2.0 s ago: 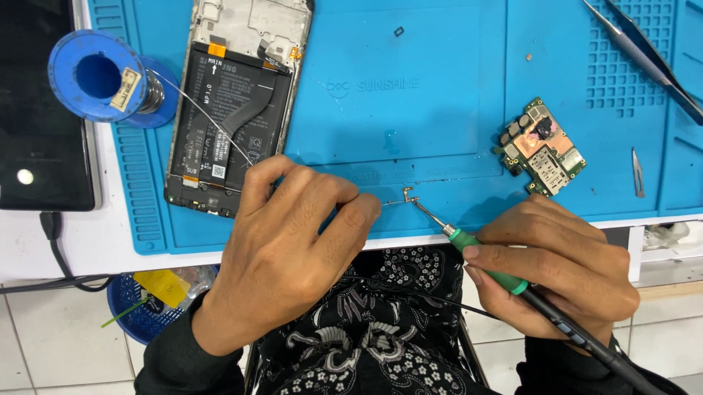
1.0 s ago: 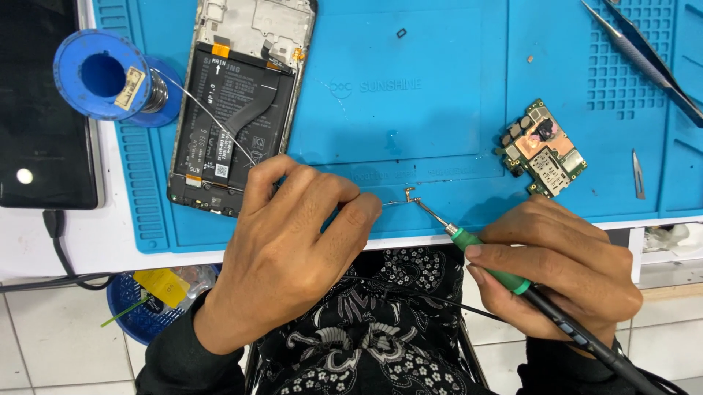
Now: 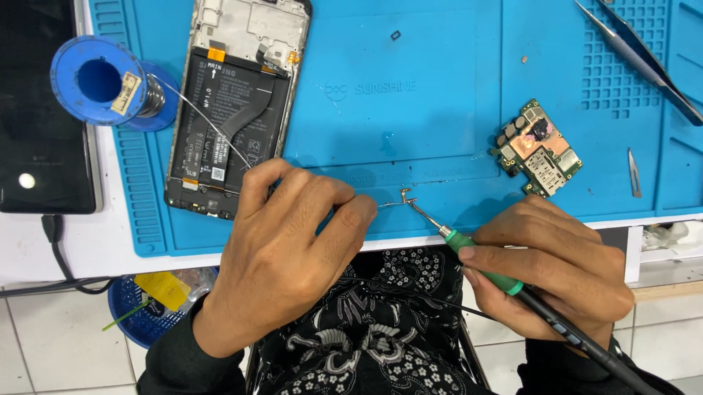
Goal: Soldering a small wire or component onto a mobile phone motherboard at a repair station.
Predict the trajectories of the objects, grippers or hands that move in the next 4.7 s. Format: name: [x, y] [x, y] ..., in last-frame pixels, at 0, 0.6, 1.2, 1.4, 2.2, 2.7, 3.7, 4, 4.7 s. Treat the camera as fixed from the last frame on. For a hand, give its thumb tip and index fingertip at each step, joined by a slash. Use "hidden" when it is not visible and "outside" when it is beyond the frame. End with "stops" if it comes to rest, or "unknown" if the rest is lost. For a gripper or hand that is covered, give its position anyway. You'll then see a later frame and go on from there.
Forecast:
soldering iron with green grip: [513, 286] [513, 288] [540, 283] [525, 276] [546, 303] [523, 291] [515, 290] stops
silver solder wire from blue spool: [249, 167] [249, 167] [247, 169] [246, 168] [245, 171] [261, 168] stops
left hand: [356, 194]/[361, 214] [355, 193]/[359, 214] [365, 203]/[359, 215] [369, 208]/[362, 214] [368, 209]/[361, 215] [369, 196]/[372, 213] [370, 194]/[376, 210] [367, 195]/[375, 209] [375, 198]/[374, 209]
right hand: [457, 260]/[468, 251] [458, 260]/[466, 251] [486, 256]/[501, 243] [474, 246]/[482, 240] [487, 268]/[497, 254] [470, 261]/[474, 254] [466, 259]/[467, 253] stops

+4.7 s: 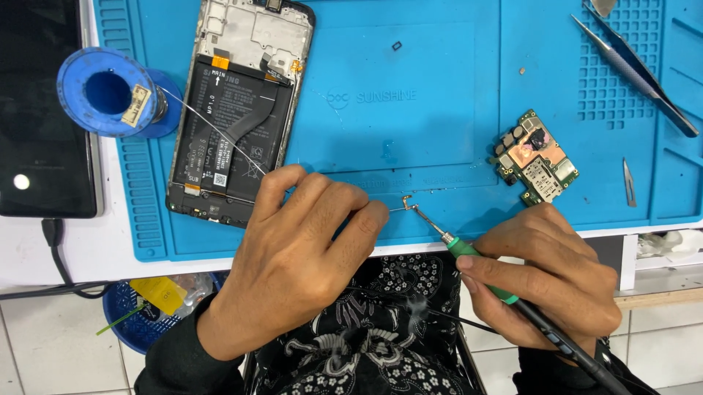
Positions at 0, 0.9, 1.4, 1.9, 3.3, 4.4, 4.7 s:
soldering iron with green grip: [510, 296] [507, 297] [508, 297] [524, 304] [561, 300] [535, 314] [532, 300]
left hand: [374, 204]/[373, 215] [371, 206]/[373, 215] [367, 205]/[372, 215] [370, 210]/[372, 219] [371, 209]/[369, 225] [366, 209]/[364, 228] [373, 207]/[370, 219]
right hand: [461, 267]/[463, 260] [458, 265]/[460, 260] [459, 263]/[463, 260] [470, 284]/[474, 269] [512, 265]/[525, 250] [500, 280]/[484, 278] [480, 275]/[498, 260]

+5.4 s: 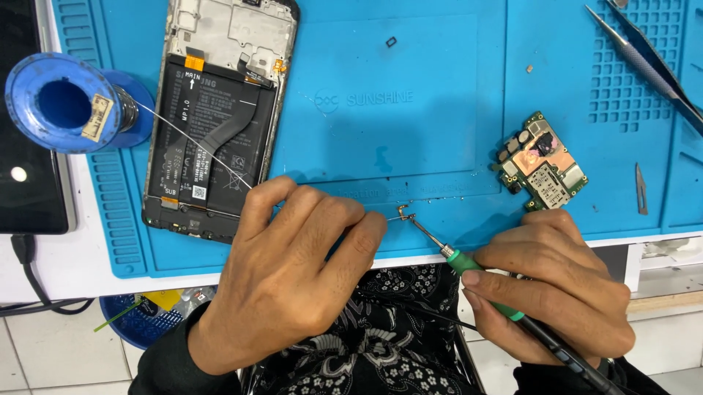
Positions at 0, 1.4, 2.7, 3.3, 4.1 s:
left hand: [369, 216]/[370, 227] [375, 221]/[378, 223] [375, 216]/[370, 228] [374, 219]/[369, 227] [384, 217]/[382, 225]
right hand: [464, 294]/[465, 281] [460, 284]/[464, 277] [463, 276]/[465, 275] stops

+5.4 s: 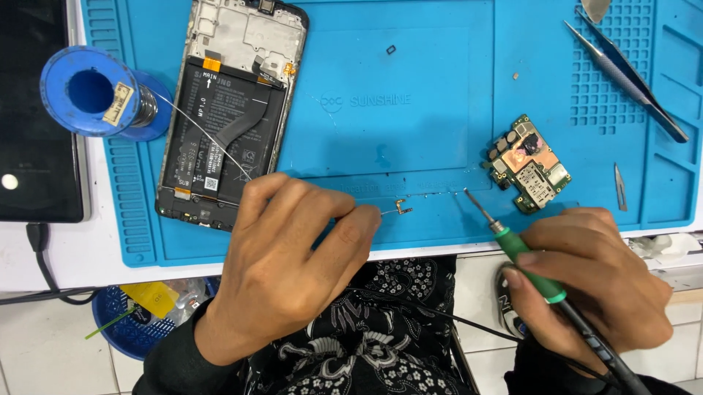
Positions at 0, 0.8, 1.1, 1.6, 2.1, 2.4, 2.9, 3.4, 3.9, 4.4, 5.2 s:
soldering iron with green grip: [554, 294] [559, 321] [563, 294] [554, 313] [593, 325] [618, 313] [385, 315] hidden hidden hidden hidden
silver solder wire from blue spool: [249, 179] [241, 177] [238, 177] [240, 179] [208, 195] [240, 211] stops
left hand: [374, 213]/[367, 221] [366, 209]/[363, 218] [366, 208]/[359, 217] [364, 212]/[362, 216] [328, 227]/[324, 240] [339, 289]/[334, 244] [391, 386]/[398, 394] unknown
right hand: [502, 265]/[524, 259] [528, 300]/[511, 286] [508, 262]/[535, 255] [510, 288]/[516, 270] [542, 304]/[571, 279] [565, 343]/[606, 257] [374, 284]/[383, 269] [437, 270]/[490, 241] [506, 258]/[577, 229] [590, 230]/[600, 221] [571, 232]/[577, 218]

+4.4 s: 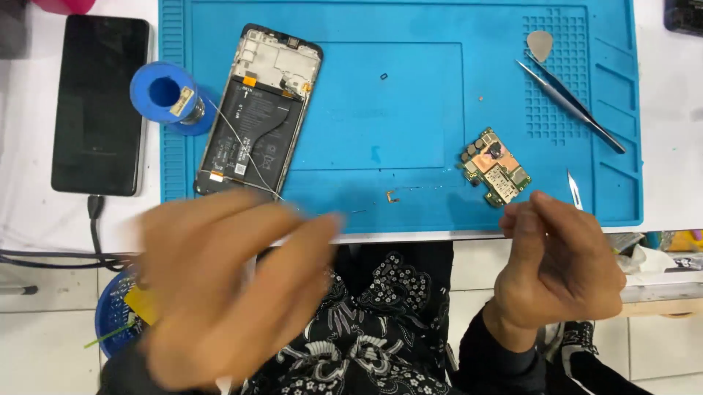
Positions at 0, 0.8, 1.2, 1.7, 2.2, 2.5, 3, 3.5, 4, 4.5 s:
tiny copper flex cable component: [391, 197] [394, 197] [405, 200] [468, 268] [471, 286] [410, 281] [331, 278] [293, 313] [294, 326] [262, 345]
left hand: [371, 192]/[369, 183] [374, 181]/[372, 198] [403, 203]/[400, 205] [466, 262]/[461, 269] [457, 282]/[460, 288] [395, 277]/[396, 277] [308, 291]/[303, 278] [258, 331]/[259, 321] [244, 349]/[256, 332] [199, 378]/[219, 354]
right hand: [538, 204]/[544, 196] [525, 207]/[531, 198] [499, 211]/[510, 205] [470, 276]/[502, 255] [467, 292]/[486, 274] [409, 284]/[427, 267] [328, 279]/[352, 266] [294, 307]/[309, 306] [303, 320]/[316, 314] [277, 340]/[279, 334]

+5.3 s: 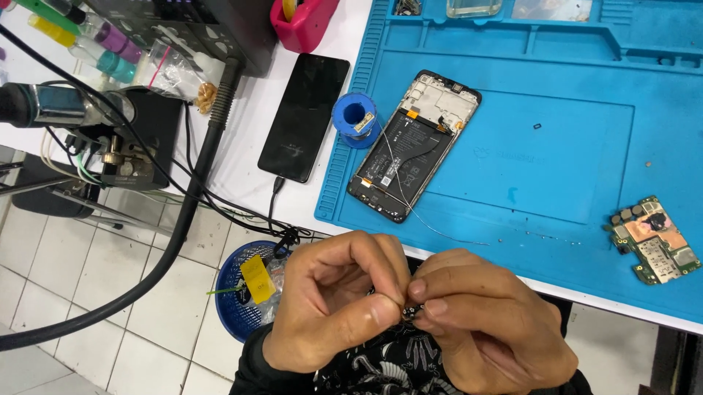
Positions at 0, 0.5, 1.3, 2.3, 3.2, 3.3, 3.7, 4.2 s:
tiny copper flex cable component: [410, 311] [448, 287] [538, 254] [526, 257] stops
left hand: [395, 304]/[394, 300] [442, 279]/[434, 283] [455, 255]/[457, 248] outside [405, 6]/outside stops
right hand: [424, 314]/[430, 309] [470, 289]/[472, 288] [550, 257]/[553, 258] [598, 255]/[604, 248] [590, 254]/[599, 250] stops

